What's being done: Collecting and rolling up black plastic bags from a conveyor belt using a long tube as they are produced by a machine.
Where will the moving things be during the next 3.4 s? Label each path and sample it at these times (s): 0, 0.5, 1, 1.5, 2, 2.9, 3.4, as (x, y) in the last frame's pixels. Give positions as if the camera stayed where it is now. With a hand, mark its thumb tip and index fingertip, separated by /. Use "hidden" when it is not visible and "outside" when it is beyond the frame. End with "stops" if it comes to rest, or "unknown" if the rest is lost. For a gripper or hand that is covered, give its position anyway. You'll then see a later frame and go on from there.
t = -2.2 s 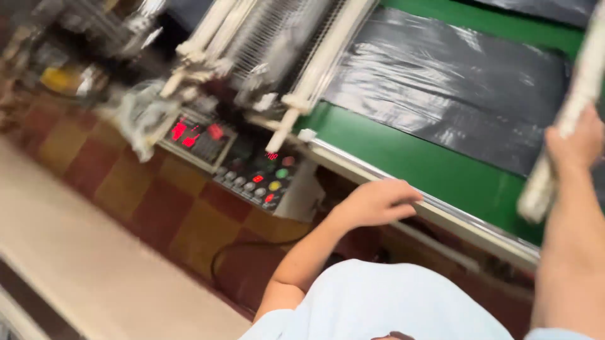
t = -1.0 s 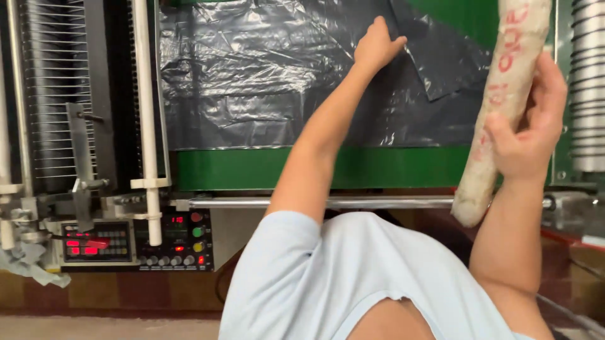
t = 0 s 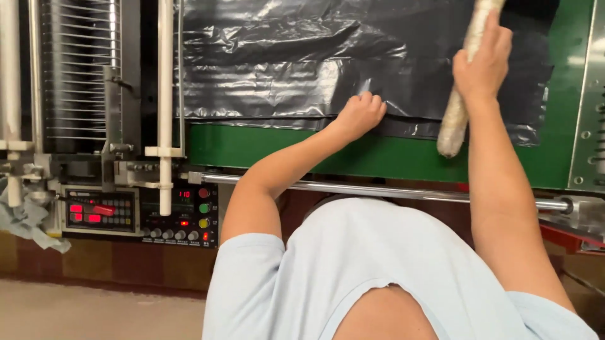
long whitish tube with red lettering: (475, 47) (418, 39) (277, 54) (481, 37) (452, 37) (426, 36) (473, 44)
stack of black plastic bags: (364, 57) (330, 58) (320, 76) (365, 59) (372, 56) (362, 56) (363, 56)
left hand: (364, 104)/(370, 117) (371, 125)/(371, 115) (271, 88)/(266, 84) (302, 110)/(311, 106) (302, 119)/(304, 117) (312, 119)/(309, 100) (308, 115)/(316, 118)
right hand: (465, 53)/(495, 11) (411, 32)/outside (279, 69)/(269, 23) (469, 45)/(499, 7) (448, 35)/outside (419, 50)/(444, 9) (462, 55)/(490, 17)

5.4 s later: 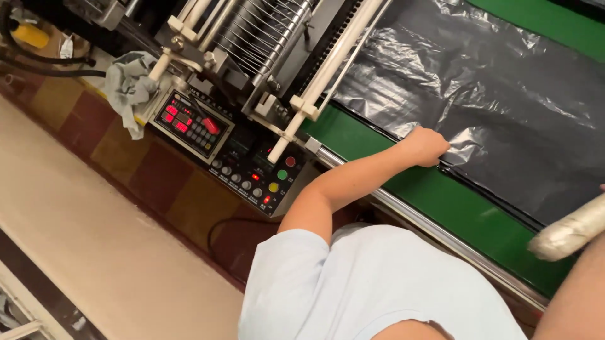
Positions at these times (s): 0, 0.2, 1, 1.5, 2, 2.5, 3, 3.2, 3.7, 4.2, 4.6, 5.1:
long whitish tube with red lettering: hidden (597, 183) outside outside (463, 107) (568, 128) outside outside (475, 98) (600, 152) outside (591, 156)
stack of black plastic bags: (501, 113) (516, 118) (540, 139) (536, 138) (529, 137) (507, 115) (538, 138) (542, 136) (566, 147) (550, 141) (538, 149) (549, 143)
left hand: (435, 159)/(437, 151) (455, 151)/(454, 139) (425, 159)/(434, 155) (440, 166)/(432, 160) (436, 97)/(440, 87) (437, 143)/(442, 126) (421, 148)/(428, 150) (425, 156)/(426, 151) (447, 108)/(448, 101) (427, 157)/(441, 136) (425, 148)/(427, 152) (449, 143)/(448, 135)

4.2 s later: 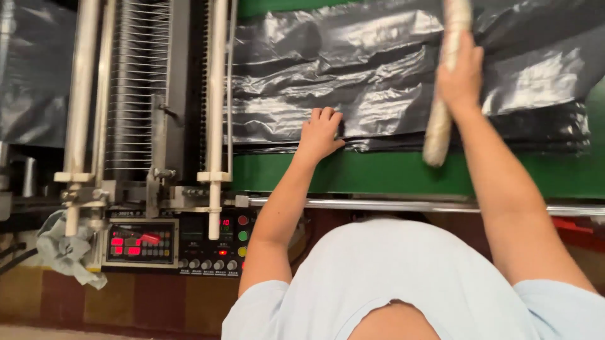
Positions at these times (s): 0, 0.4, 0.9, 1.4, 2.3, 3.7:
long whitish tube with red lettering: (451, 59) (508, 78) (438, 70) (319, 94) (488, 87) (503, 70)
stack of black plastic bags: (406, 76) (406, 85) (400, 81) (391, 88) (398, 91) (393, 83)
left hand: (341, 142)/(337, 120) (336, 135)/(339, 137) (344, 123)/(338, 117) (303, 103)/(292, 92) (330, 133)/(338, 136) (335, 137)/(344, 137)
right hand: (446, 65)/(464, 31) (504, 73)/(530, 40) (438, 63)/(455, 22) (317, 102)/(314, 60) (489, 76)/(506, 42) (498, 67)/(520, 36)

